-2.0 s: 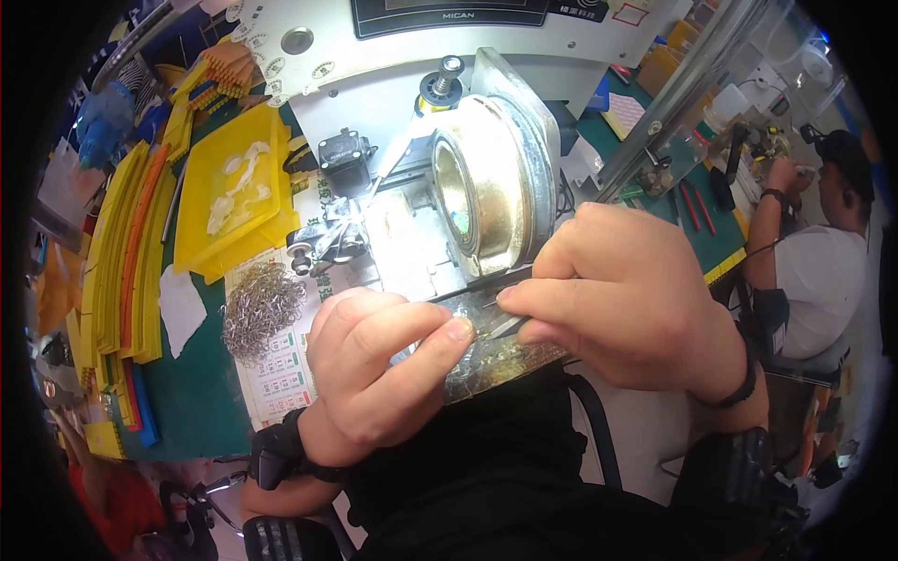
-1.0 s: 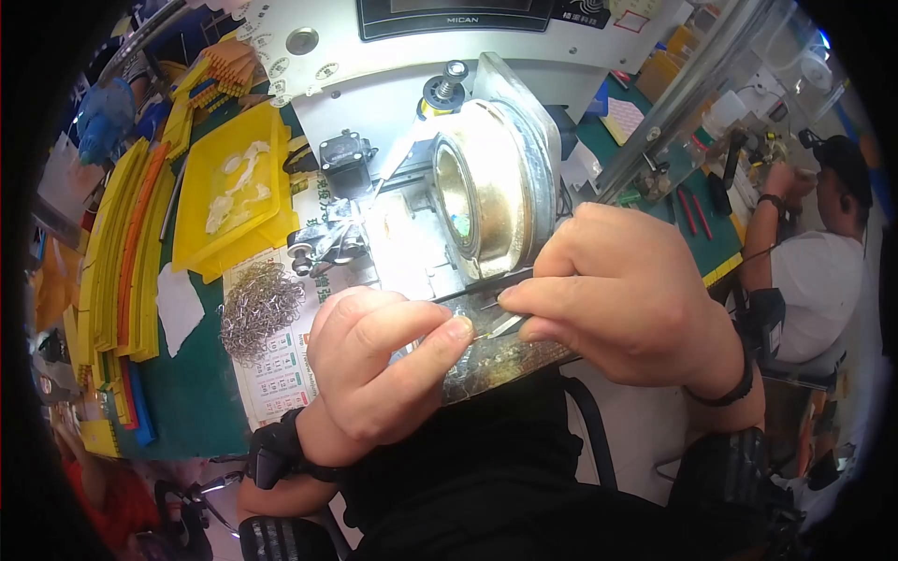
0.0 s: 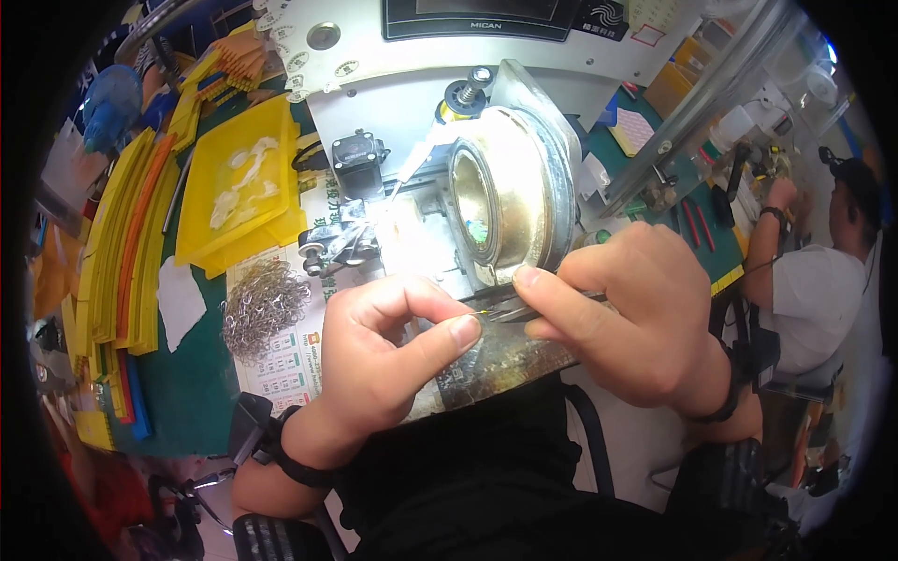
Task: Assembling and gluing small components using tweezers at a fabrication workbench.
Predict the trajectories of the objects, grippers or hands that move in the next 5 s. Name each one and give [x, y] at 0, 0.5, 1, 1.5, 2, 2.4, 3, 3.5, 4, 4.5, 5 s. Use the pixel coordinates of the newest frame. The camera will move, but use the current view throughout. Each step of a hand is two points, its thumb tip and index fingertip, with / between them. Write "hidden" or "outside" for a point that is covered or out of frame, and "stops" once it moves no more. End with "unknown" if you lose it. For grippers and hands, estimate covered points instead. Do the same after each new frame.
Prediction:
small metal snips with dark handle: [530, 313] [520, 307] [516, 307] [516, 307] [526, 313] [516, 325] [501, 331] [496, 330] [510, 327] stops
left hand: [466, 329]/[463, 328] [468, 327]/[464, 327] [469, 327]/[465, 326] [471, 327]/[469, 325] [478, 340]/[465, 328] [468, 335]/[484, 316] [461, 328]/[474, 321] [463, 327]/[466, 326] [462, 321]/[475, 323] [470, 338]/[477, 331] [462, 339]/[478, 332]
right hand: [537, 327]/[532, 280] [537, 319]/[533, 281] [531, 323]/[521, 280] [531, 319]/[526, 285] [535, 323]/[530, 278] [535, 337]/[524, 291] [527, 341]/[514, 298] [531, 345]/[514, 302] [525, 344]/[519, 296] [530, 345]/[515, 301] [532, 343]/[516, 300]

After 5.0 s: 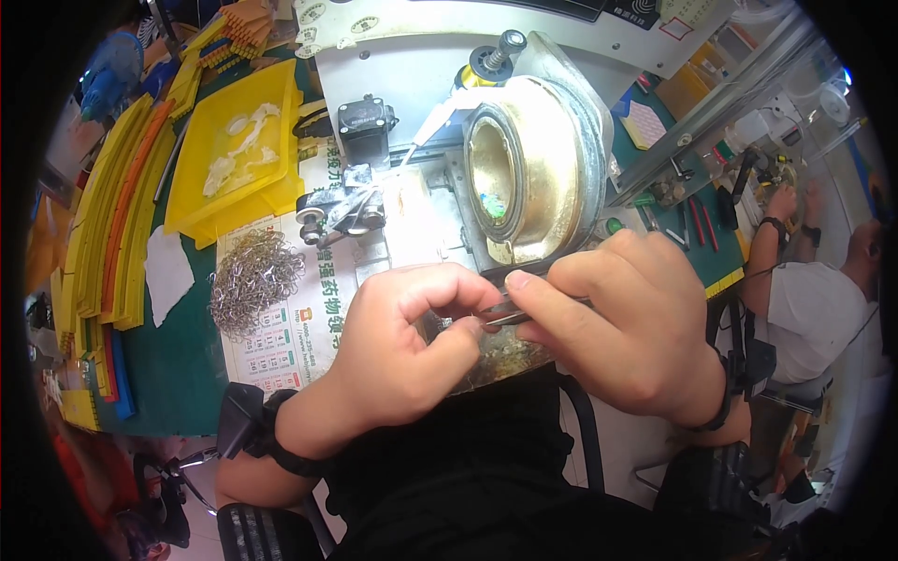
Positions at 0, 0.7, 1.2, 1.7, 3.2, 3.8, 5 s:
small metal snips with dark handle: [516, 314] [555, 315] [548, 312] [550, 305] [555, 307] [551, 308] [545, 309]
left hand: [469, 321]/[486, 314] [473, 534]/[569, 437] outside [382, 534]/[574, 446] outside outside outside
right hand: [545, 329]/[533, 281] [543, 317]/[551, 292] [536, 312]/[547, 294] [539, 308]/[550, 293] [548, 307]/[560, 291] [538, 309]/[551, 292] [537, 308]/[551, 294]

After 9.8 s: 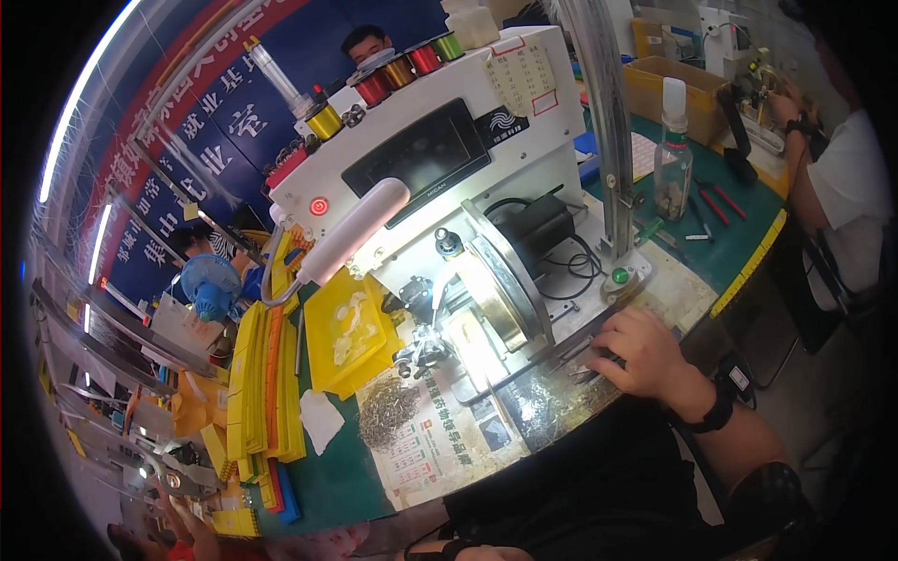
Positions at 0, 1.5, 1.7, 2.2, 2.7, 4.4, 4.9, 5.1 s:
left hand: [512, 485]/[495, 478] [463, 545]/[472, 550] outside outside outside outside outside outside

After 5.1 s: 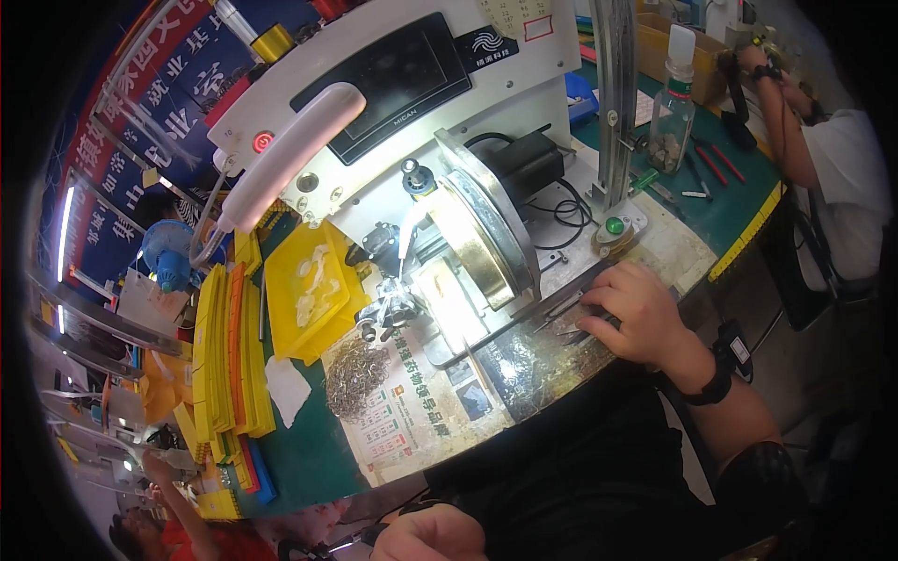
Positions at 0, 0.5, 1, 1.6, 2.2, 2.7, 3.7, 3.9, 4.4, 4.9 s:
left hand: outside outside [462, 409]/[423, 379] [458, 401]/[427, 378] [455, 412]/[449, 376] [455, 423]/[452, 404] outside outside outside outside

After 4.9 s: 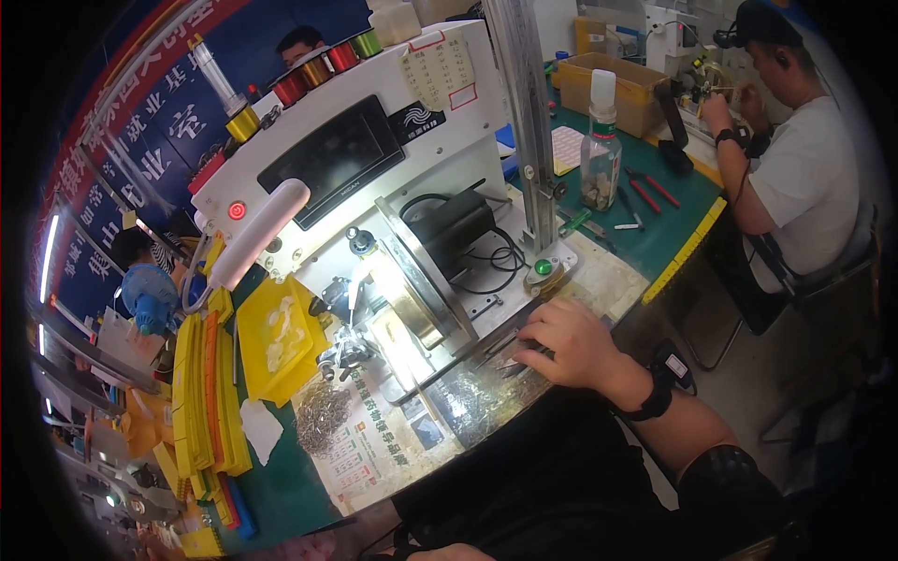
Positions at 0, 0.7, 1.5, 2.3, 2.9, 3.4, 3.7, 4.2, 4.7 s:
left hand: outside outside outside outside outside outside outside outside outside/[395, 543]

